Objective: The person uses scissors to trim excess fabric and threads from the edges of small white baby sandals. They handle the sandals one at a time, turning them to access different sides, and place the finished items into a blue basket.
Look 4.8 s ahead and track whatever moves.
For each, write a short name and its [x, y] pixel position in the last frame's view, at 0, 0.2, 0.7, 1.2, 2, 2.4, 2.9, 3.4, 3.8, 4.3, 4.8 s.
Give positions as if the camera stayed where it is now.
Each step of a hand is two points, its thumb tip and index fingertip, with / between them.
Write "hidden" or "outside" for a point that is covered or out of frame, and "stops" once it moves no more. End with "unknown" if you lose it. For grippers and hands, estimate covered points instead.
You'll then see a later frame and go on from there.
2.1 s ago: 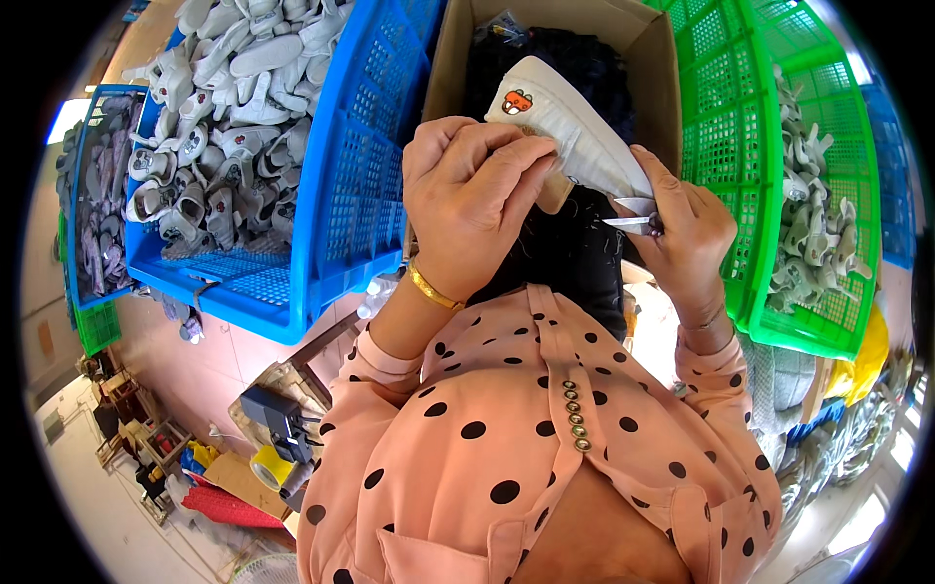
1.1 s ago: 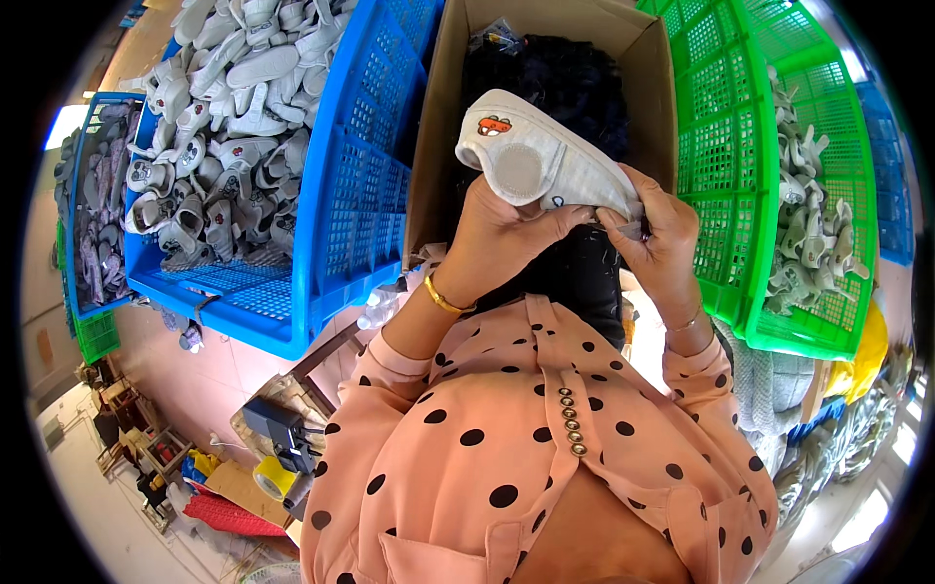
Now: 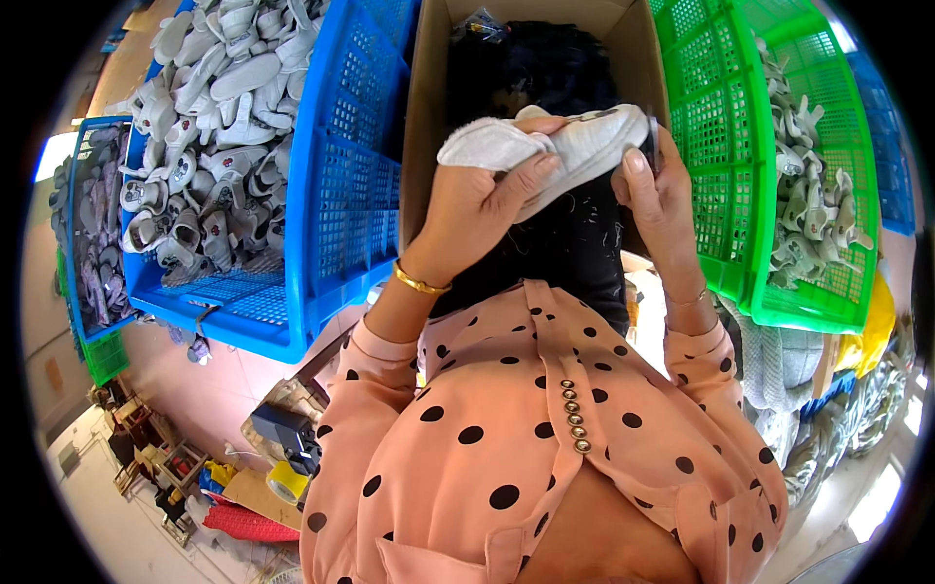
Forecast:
white baby sandal with tractor print: [562, 149] [563, 152] [507, 111] [509, 122] [493, 114] [513, 172] [544, 197] [652, 162] [726, 153] [870, 230] [816, 203]
small metal scissors: [653, 143] [657, 145] [652, 180] [611, 196] [632, 159] [639, 146] [660, 170] [746, 199] [722, 184] [693, 166] [666, 152]
left hand: [551, 166]/[555, 135] [547, 178]/[545, 144] [511, 165]/[518, 160] [512, 180]/[513, 179] [487, 165]/[492, 150] [490, 152]/[482, 154] [432, 143]/[453, 142] [523, 96]/[520, 76] [578, 128]/[583, 101] [271, 131]/[269, 118] [318, 165]/[306, 167]
right hand: [620, 150]/[617, 130] [601, 154]/[614, 117] [634, 183]/[622, 153] [556, 186]/[579, 194] [579, 176]/[598, 145] [603, 147]/[620, 125] [620, 187]/[613, 168] [723, 190]/[714, 193] [792, 217]/[765, 238] [853, 233]/[829, 199] [679, 126]/[650, 132]

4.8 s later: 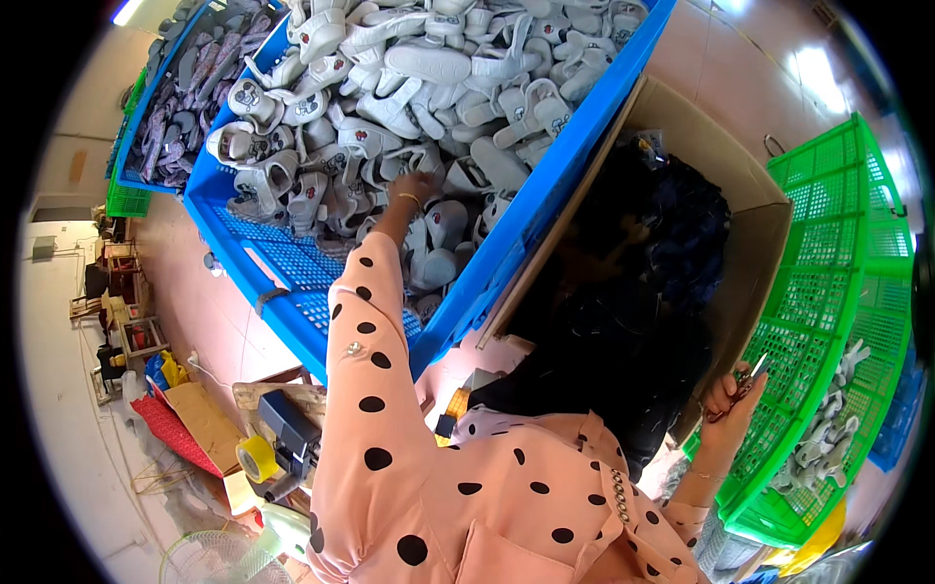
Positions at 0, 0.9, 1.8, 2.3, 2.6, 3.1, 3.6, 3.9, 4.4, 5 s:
white baby sandal with tractor print: [814, 475] [599, 387] [623, 436] [629, 448] [615, 451] [613, 457] [622, 448] [621, 448] [618, 451] [611, 461]
small metal scissors: [742, 384] [691, 435] [669, 450] [662, 455] [645, 463] [643, 465] [653, 458] [651, 456] [643, 450] [636, 465]
white baby sandal with tractor print: hidden [599, 387] [623, 436] [629, 448] [615, 451] [613, 457] [622, 448] [621, 448] [618, 451] [611, 461]
left hand: [433, 192]/[418, 184] [596, 364]/[607, 346] unknown
right hand: [763, 369]/[740, 362] [660, 420]/[688, 387] [639, 429]/[639, 457] [646, 450]/[640, 473] [627, 460]/[618, 475] [625, 464]/[613, 468] [639, 463]/[655, 457] [636, 463]/[657, 470] [632, 455]/[637, 456] [644, 453]/[623, 468]

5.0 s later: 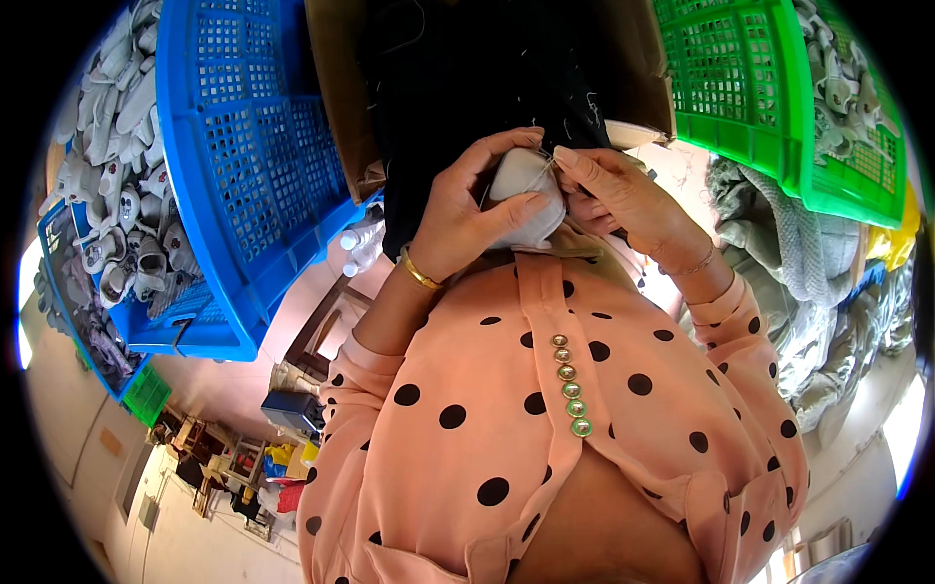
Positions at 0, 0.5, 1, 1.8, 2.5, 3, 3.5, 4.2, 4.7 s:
small metal scissors: [573, 175] [555, 159] [555, 160] [552, 169] [547, 135] [549, 146] [582, 141] [593, 163] [584, 162]
left hand: [542, 204]/[532, 137] [525, 179]/[517, 146] [508, 148]/[511, 143] [519, 162]/[522, 162] [504, 149]/[506, 151] [470, 177]/[471, 144] [381, 97]/[348, 32] [520, 190]/[519, 168] [498, 152]/[505, 159]
right hand: [562, 150]/[561, 193] [540, 179]/[569, 169] [547, 177]/[574, 171] [551, 181]/[581, 183] [534, 158]/[530, 121] [528, 170]/[544, 134] [555, 157]/[571, 131] [551, 181]/[566, 155] [546, 180]/[560, 149]

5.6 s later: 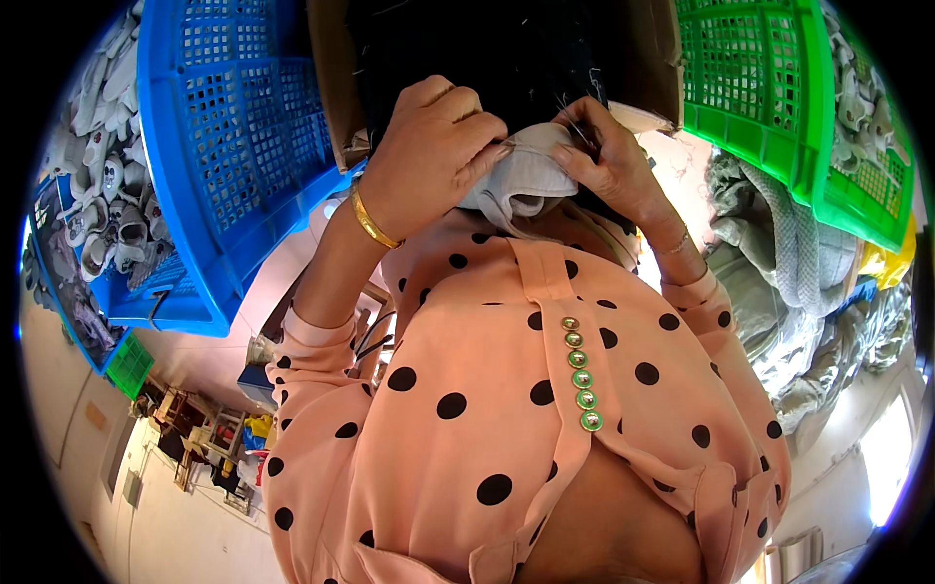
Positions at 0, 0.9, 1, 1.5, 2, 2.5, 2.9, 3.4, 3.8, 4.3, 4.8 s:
left hand: [502, 150]/[503, 131] [410, 127]/[417, 120] [402, 92]/[405, 64] [491, 150]/[493, 143] [472, 120]/[476, 142] [455, 118]/[445, 115] [465, 108]/[470, 159] [500, 161]/[499, 141] [491, 147]/[488, 151] [474, 187]/[474, 181] [493, 134]/[497, 120]
right hand: [547, 153]/[565, 123] [544, 158]/[567, 130] [544, 158]/[564, 133] [560, 154]/[567, 127] [539, 166]/[553, 132] [541, 165]/[549, 130] [545, 167]/[555, 134] [541, 169]/[548, 131] [538, 164]/[543, 126] [543, 171]/[545, 136] [543, 169]/[549, 129]

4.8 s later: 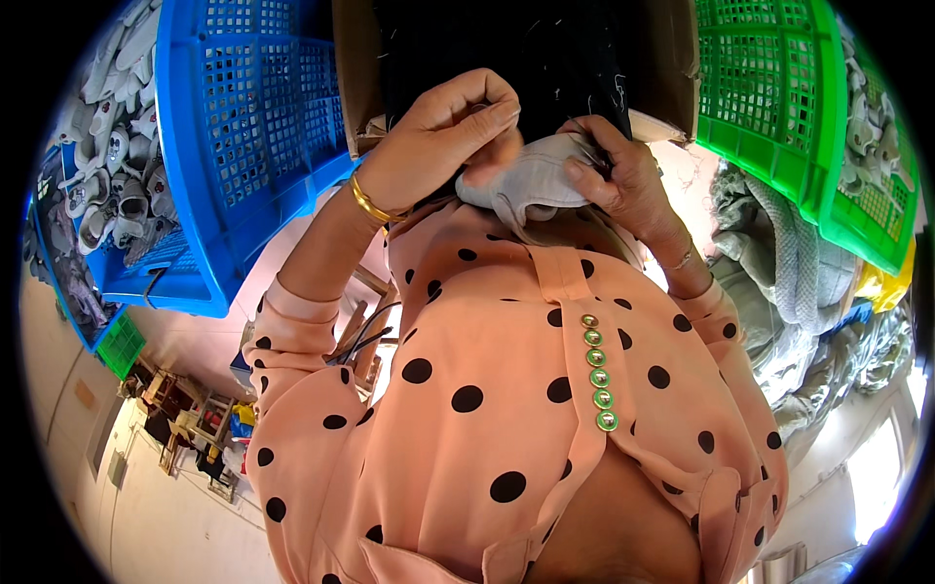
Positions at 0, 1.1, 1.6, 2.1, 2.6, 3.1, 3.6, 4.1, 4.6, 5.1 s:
white baby sandal with tractor print: [535, 177] [573, 189] [546, 173] [530, 222] [516, 243] [516, 249] [518, 251] [524, 252] [525, 237] [519, 237]
small metal scissors: [600, 152] [596, 149] [588, 103] [597, 165] [594, 186] [563, 194] [559, 193] [554, 196] [573, 138] [573, 148]
white baby sandal with tractor print: [535, 177] [573, 189] hidden hidden hidden hidden hidden hidden hidden hidden
left hand: [520, 127]/[524, 115] [576, 134]/[557, 169] [499, 190]/[520, 151] [530, 173]/[525, 176] [510, 165]/[515, 185] [517, 168]/[520, 185] [525, 175]/[526, 189] [527, 177]/[524, 195] [519, 183]/[520, 192] [504, 161]/[513, 153]
right hand: [562, 168]/[570, 130] [591, 165]/[633, 158] [574, 116]/[614, 118] [560, 183]/[565, 163] [563, 217]/[602, 181] [553, 221]/[611, 200] [555, 218]/[609, 193] [573, 223]/[616, 203] [536, 165]/[539, 165] [540, 167]/[538, 178]

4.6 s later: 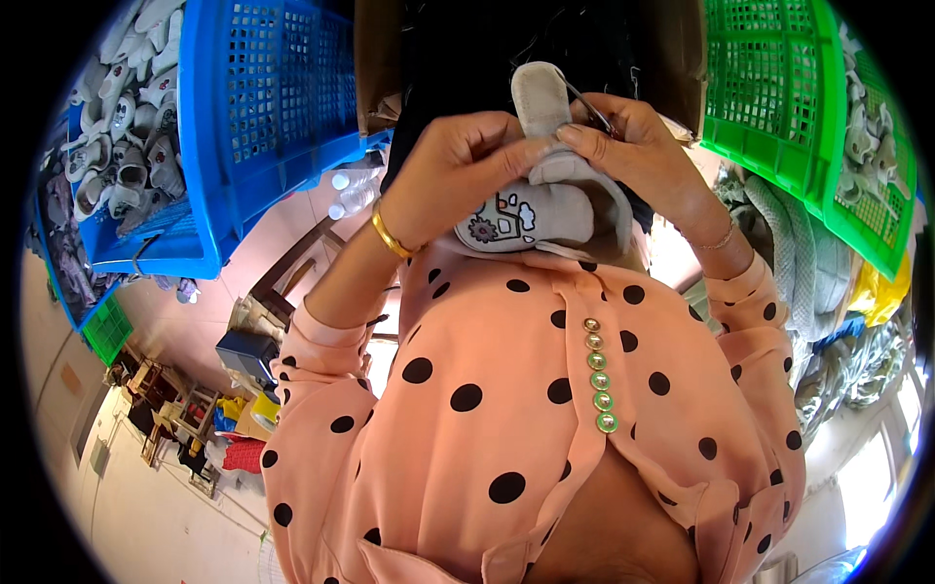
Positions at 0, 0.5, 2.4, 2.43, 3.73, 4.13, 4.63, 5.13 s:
white baby sandal with tractor print: [544, 207] [539, 204] [575, 161] [576, 160] [584, 172] [593, 176] [571, 180] [574, 140]
small metal scissors: [595, 112] [595, 121] [679, 70] [677, 72] [675, 77] [668, 85] [694, 5] [659, 85]
left hand: [542, 149]/[539, 163] [530, 124]/[535, 122] [554, 65]/[565, 66] [554, 63]/[565, 64] [557, 74]/[569, 57] [558, 82]/[571, 57] [552, 89]/[563, 79] [532, 60]/[543, 47]
right hand: [558, 134]/[559, 139] [564, 134]/[559, 149] [631, 99]/[700, 79] [632, 98]/[704, 85] [645, 101]/[727, 109] [645, 110]/[727, 118] [653, 29]/[688, 12] [617, 107]/[680, 83]

